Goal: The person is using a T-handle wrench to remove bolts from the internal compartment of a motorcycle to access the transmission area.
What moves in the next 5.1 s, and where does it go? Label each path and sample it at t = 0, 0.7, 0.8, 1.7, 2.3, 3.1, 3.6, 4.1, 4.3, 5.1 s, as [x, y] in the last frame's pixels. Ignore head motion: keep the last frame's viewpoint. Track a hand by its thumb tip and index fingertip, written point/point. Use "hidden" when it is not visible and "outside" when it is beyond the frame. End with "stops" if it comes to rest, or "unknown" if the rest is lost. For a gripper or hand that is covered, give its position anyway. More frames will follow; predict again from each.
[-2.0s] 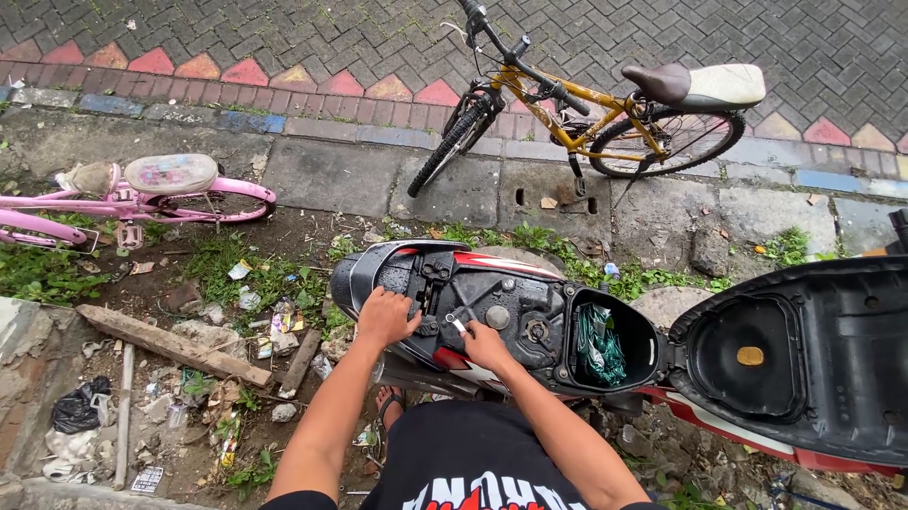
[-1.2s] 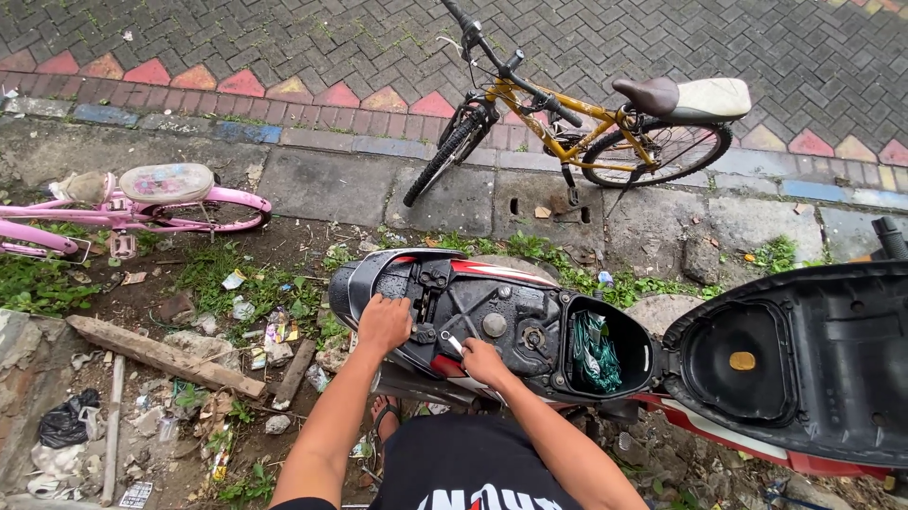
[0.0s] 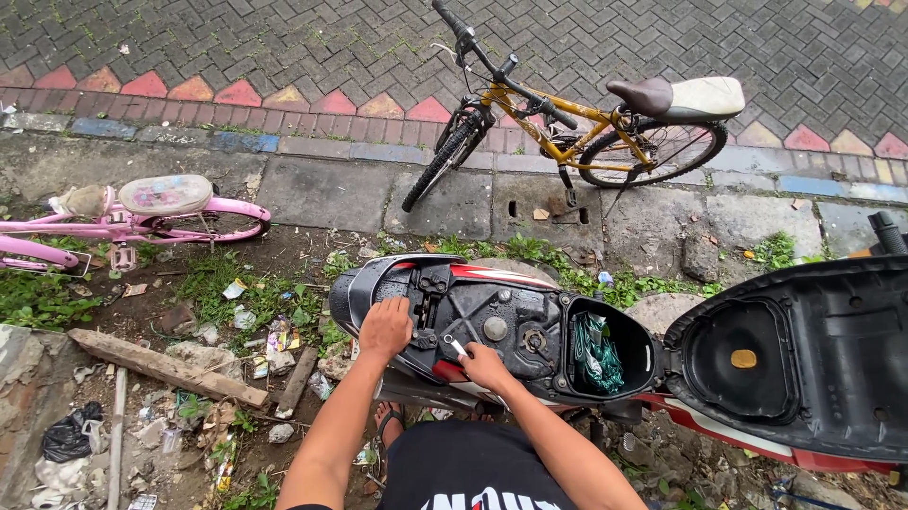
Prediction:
right hand: [459, 358]/[461, 356] [459, 351]/[460, 351] [461, 347]/[461, 347] [445, 350]/[446, 356] [449, 341]/[447, 344] [444, 348]/[447, 360] [449, 342]/[450, 343] [446, 347]/[449, 353] [441, 349]/[445, 355] [446, 341]/[448, 341]

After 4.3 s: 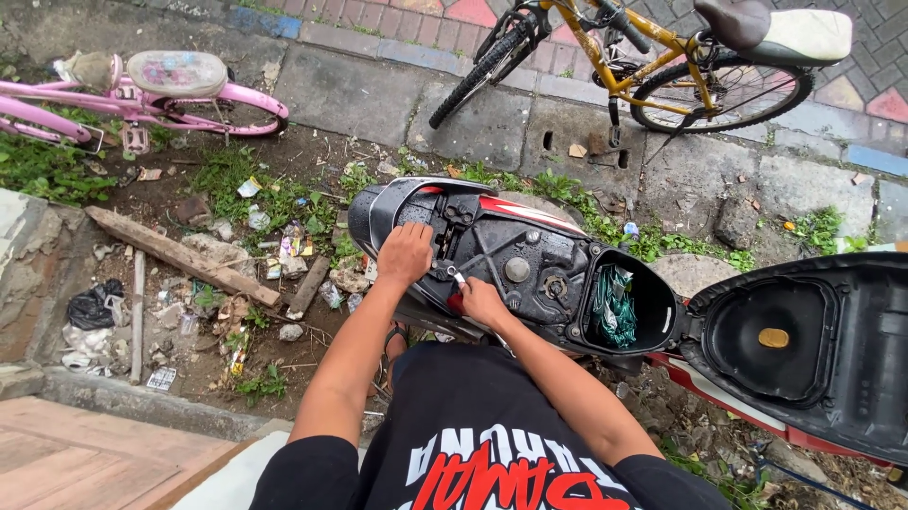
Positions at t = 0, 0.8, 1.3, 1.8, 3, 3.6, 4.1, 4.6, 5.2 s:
silver ring wrench: [463, 283] [478, 282] [462, 285] [463, 281] [488, 281] [497, 272] [479, 316] [452, 272] [445, 264]
right hand: [460, 284]/[462, 290] [467, 277]/[468, 277] [457, 285]/[461, 291] [457, 282]/[461, 287] [468, 276]/[470, 277] [467, 272]/[467, 267] [461, 281]/[458, 255] [459, 280]/[446, 264] [450, 272]/[443, 258]

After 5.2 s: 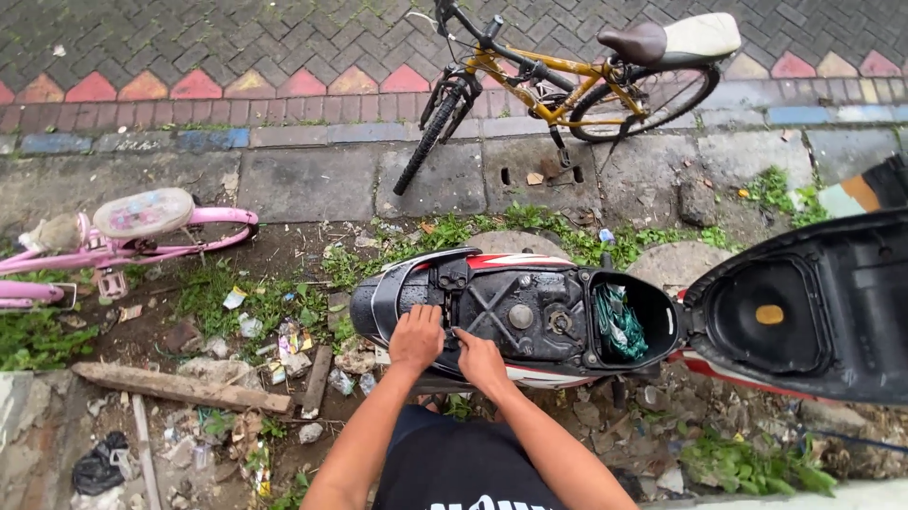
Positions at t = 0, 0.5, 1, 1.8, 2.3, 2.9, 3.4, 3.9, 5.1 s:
left hand: [438, 325]/[436, 313] [445, 333]/[442, 328] stops

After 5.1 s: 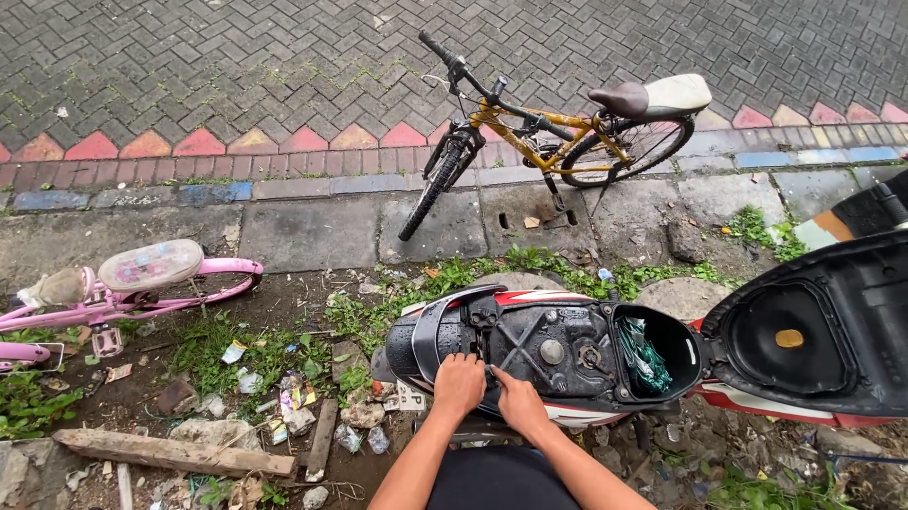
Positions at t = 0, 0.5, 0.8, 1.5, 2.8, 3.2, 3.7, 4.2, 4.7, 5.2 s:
right hand: [506, 386]/[492, 367] [511, 378]/[497, 363] [506, 374]/[495, 361] [488, 365]/[504, 369] [501, 373]/[507, 373] stops

